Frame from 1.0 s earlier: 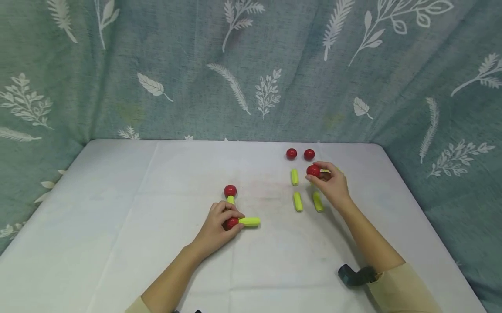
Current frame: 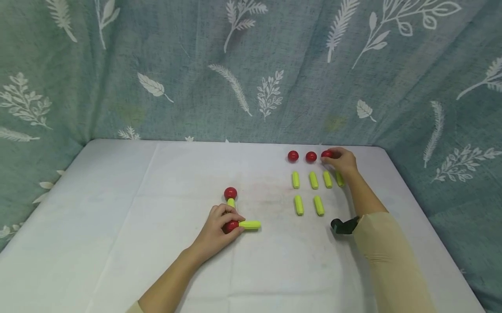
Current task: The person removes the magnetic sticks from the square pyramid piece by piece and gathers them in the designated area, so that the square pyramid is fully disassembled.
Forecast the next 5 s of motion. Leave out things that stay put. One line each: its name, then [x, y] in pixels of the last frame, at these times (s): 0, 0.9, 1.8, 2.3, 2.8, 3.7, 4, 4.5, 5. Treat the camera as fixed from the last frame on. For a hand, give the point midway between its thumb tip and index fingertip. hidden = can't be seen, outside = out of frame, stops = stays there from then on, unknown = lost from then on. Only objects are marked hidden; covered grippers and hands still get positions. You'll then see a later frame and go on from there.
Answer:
lime-green magnetic stick: [250, 225] [254, 223] [260, 226] [260, 224] [258, 228] [271, 239] [265, 247] [269, 243] [292, 226]
right hand: [316, 155] [319, 154] [280, 189] [250, 221] [245, 229] [259, 237] [252, 249] [258, 247] [279, 229]

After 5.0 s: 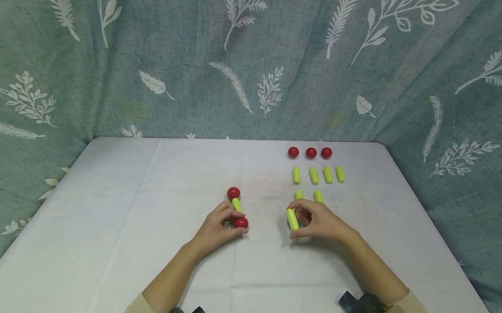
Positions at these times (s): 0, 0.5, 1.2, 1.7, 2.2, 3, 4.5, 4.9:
red magnetic ball: [234, 193] [234, 193] [234, 193] [244, 195] [261, 209] [269, 220] [291, 197] [313, 184]
lime-green magnetic stick: [293, 220] [324, 202] [334, 199] stops
lime-green magnetic stick: [237, 205] [237, 206] [237, 206] [243, 208] [249, 220] [252, 225] stops
right hand: [280, 224] [310, 204] [321, 199] [322, 199] [319, 194] [262, 221] [277, 197] [300, 181]

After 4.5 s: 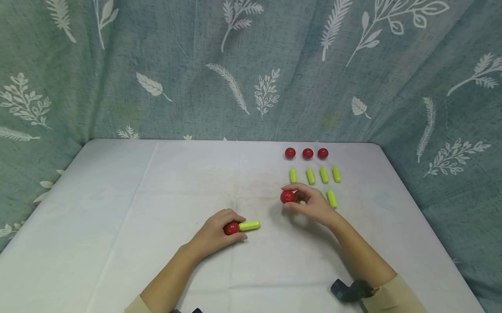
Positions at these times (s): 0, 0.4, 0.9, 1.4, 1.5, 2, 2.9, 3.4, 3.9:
red magnetic ball: [288, 197] [310, 184] [340, 159] [342, 153] stops
red magnetic ball: [232, 228] [234, 230] [235, 231] [235, 230] [235, 230] [235, 230] [238, 233] [241, 232] [244, 228]
lime-green magnetic stick: [249, 226] [251, 227] [252, 226] [252, 225] [252, 225] [252, 225] [251, 224] [259, 227] [258, 232]
right hand: [274, 197] [297, 181] [328, 156] [333, 150] [331, 150] [331, 150] [296, 180] [258, 219] [247, 228]

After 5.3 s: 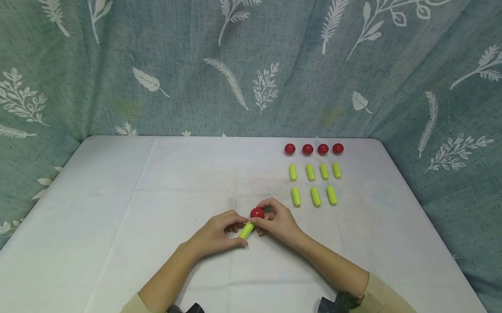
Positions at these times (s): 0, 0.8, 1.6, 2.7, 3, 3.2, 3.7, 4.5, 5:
red magnetic ball: [257, 215] [245, 221] [243, 223] [238, 216] [241, 215] [244, 215] [255, 197] [270, 166] [275, 151]
lime-green magnetic stick: [246, 230] [253, 241] [257, 234] [259, 234] [262, 235] [266, 233] [290, 219] [343, 198] [345, 196]
left hand: [239, 234] [236, 221] [234, 226] [229, 220] [232, 217] [235, 216] [246, 197] [262, 164] [267, 151]
right hand: [245, 214] [240, 222] [243, 232] [244, 228] [248, 227] [254, 225] [278, 217] [330, 197] [334, 195]

